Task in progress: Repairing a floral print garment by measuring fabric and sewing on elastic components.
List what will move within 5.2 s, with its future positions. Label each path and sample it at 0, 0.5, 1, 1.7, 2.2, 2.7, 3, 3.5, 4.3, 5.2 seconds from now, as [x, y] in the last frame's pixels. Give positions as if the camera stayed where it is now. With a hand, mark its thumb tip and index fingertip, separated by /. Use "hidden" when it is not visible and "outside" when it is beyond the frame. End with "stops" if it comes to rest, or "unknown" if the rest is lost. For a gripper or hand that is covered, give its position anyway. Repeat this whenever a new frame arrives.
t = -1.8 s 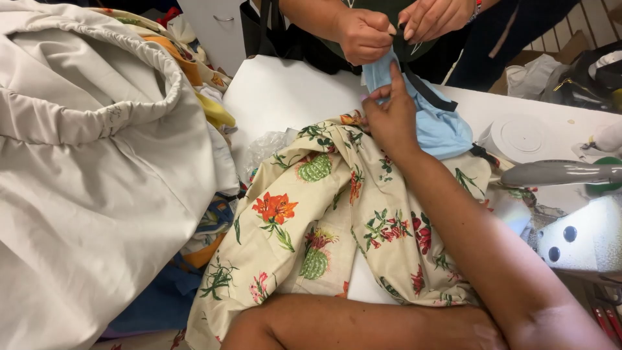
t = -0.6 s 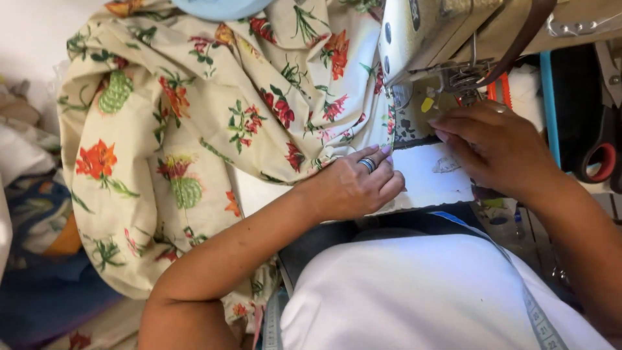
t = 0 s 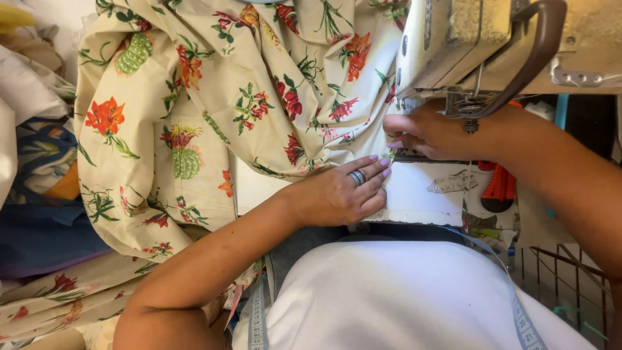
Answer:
cream floral print garment: [228, 112] [229, 112] [240, 109] [229, 108] [235, 103] [237, 104] [232, 99] [240, 98] [251, 145] [233, 123]
left hand: [382, 199]/[382, 190] [384, 194]/[383, 191] [394, 188]/[390, 189] [395, 169]/[396, 162] [403, 157]/[400, 152] [413, 150]/[408, 130] [406, 144]/[403, 126] [285, 164]/[285, 123] [304, 93]/[304, 50] [311, 12]/outside
right hand: [397, 137]/[385, 135] [411, 129]/[413, 115] [394, 134]/[431, 128] [394, 135]/[427, 139] [401, 116]/[426, 130] [428, 129]/[429, 136] [423, 164]/[422, 148] [357, 167]/[355, 163] [355, 215]/[339, 205] [294, 168]/[293, 165]

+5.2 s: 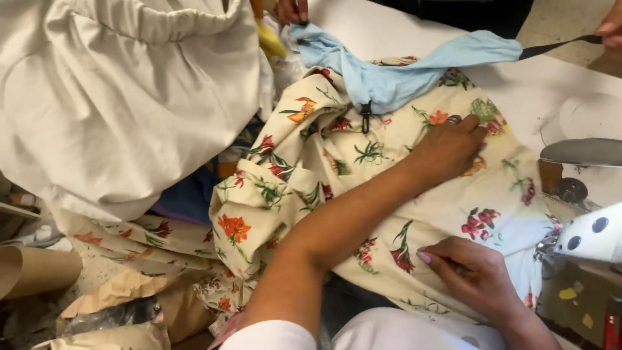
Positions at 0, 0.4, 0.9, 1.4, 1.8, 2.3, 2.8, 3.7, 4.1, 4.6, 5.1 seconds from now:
light blue garment: [389, 83] [389, 83] [389, 83] [378, 97] [351, 92] stops
black strap with buckle: [559, 45] [559, 45] [559, 45] [559, 45] [559, 45] [616, 28] [428, 19] [398, 60] stops
left hand: [480, 147]/[483, 134] [445, 136]/[462, 109] [409, 101]/[417, 96] [338, 105]/[341, 69] [467, 94]/[479, 80] [547, 74]/[548, 78] [394, 25]/[408, 18] [401, 80]/[403, 103] [401, 78]/[401, 102] [402, 79]/[405, 97] [403, 82]/[404, 96]
right hand: [422, 259]/[419, 254] [436, 257]/[430, 259] [441, 259]/[429, 255] [433, 79]/[450, 64] [452, 65]/[434, 65] [415, 76]/[422, 72] [398, 100]/[390, 93] [423, 91]/[423, 74] [411, 101]/[417, 81] [429, 63]/[432, 63] [419, 62]/[427, 67]

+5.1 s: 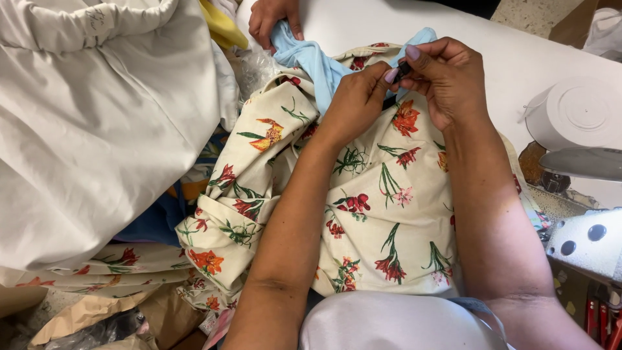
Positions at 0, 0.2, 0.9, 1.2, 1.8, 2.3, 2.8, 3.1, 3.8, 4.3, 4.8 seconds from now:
light blue garment: [326, 76] [326, 76] [366, 87] [373, 82] [337, 71] [406, 56] [440, 16] outside outside [371, 34] [303, 68]
black strap with buckle: [400, 73] [399, 75] [467, 88] [461, 112] [466, 98] [508, 83] [508, 65] [513, 67] [527, 70] [495, 96] [361, 195]
left hand: [392, 74]/[393, 89] [394, 73]/[389, 89] [307, 91]/[328, 75] [313, 77]/[336, 74] [272, 141]/[297, 122] [346, 108]/[381, 90] [374, 74]/[369, 64] [349, 33]/outside outside [302, 15]/outside [283, 104]/[295, 108]
right hand: [409, 48]/[416, 53] [406, 50]/[416, 57] [527, 32]/[524, 28] [451, 41]/[467, 44] [450, 71]/[456, 68] [550, 29]/[546, 41] [497, 18]/[513, 31] [486, 5]/[511, 21] [562, 3]/[538, 45] [494, 89]/[475, 90] [345, 219]/[339, 208]

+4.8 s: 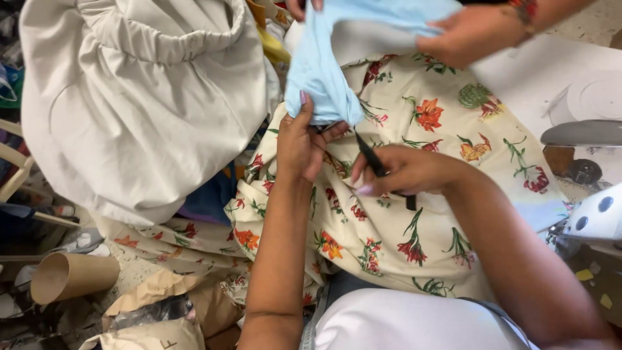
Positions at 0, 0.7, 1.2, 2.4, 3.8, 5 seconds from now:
light blue garment: [326, 58] [331, 113] [343, 102] [363, 89] [374, 90] [359, 84]
black strap with buckle: [374, 163] [401, 191] [413, 183] [411, 184] [419, 184] [407, 151]
left hand: [312, 91]/[322, 96] [321, 135]/[322, 122] [317, 149]/[322, 129] [413, 137]/[420, 124] [427, 181]/[426, 174] [418, 150]/[431, 115]
right hand: [360, 186]/[357, 178] [434, 207]/[436, 207] [452, 191]/[446, 169] [433, 157]/[432, 157] [438, 144]/[436, 142] [414, 163]/[419, 159]

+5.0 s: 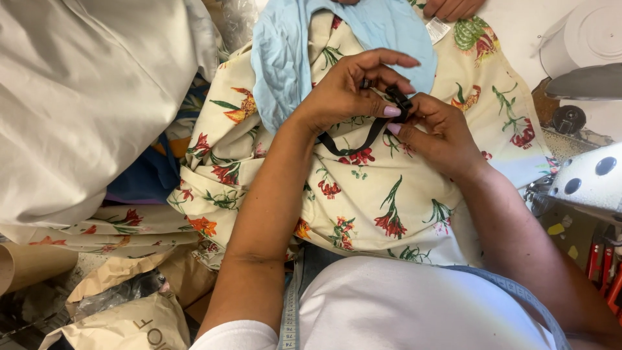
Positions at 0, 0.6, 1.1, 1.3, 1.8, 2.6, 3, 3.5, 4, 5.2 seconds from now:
black strap with buckle: [384, 117] [377, 115] [377, 118] [378, 115] [378, 96] [378, 91] [381, 90] [388, 89] [381, 109] [387, 113]
left hand: [397, 115]/[412, 68] [394, 118]/[404, 87] [395, 115]/[405, 93] [395, 113]/[403, 90] [395, 99]/[399, 67] [390, 93]/[388, 53] [393, 97]/[389, 54] [394, 83]/[403, 63] [400, 96]/[408, 85] [386, 96]/[399, 85]
right hand: [390, 128]/[396, 123] [391, 126]/[395, 125] [392, 118]/[394, 127] [394, 119]/[398, 129] [411, 124]/[413, 95] [403, 109]/[407, 105] [410, 107]/[410, 102] [402, 110]/[406, 101] [409, 99]/[421, 96] [414, 96]/[414, 92]

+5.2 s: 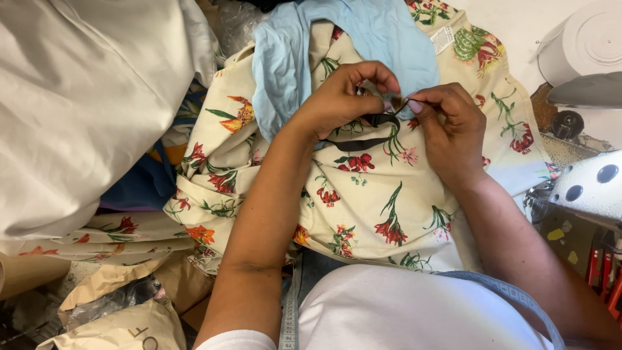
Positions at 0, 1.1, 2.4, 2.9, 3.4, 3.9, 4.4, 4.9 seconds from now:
black strap with buckle: [387, 119] [399, 109] stops
left hand: [385, 101]/[398, 90] [407, 104]/[413, 94] [403, 107]/[411, 93] [405, 109]/[415, 90] [403, 96]/[413, 91] [404, 93]/[406, 92] [376, 69]/[375, 50] [405, 89]/[406, 66]
right hand: [413, 100]/[413, 97] [415, 101]/[425, 85] [405, 107]/[424, 101] [404, 107]/[421, 94] [407, 106]/[425, 89] [408, 101]/[420, 92] [412, 104]/[424, 99] [402, 112]/[412, 105]

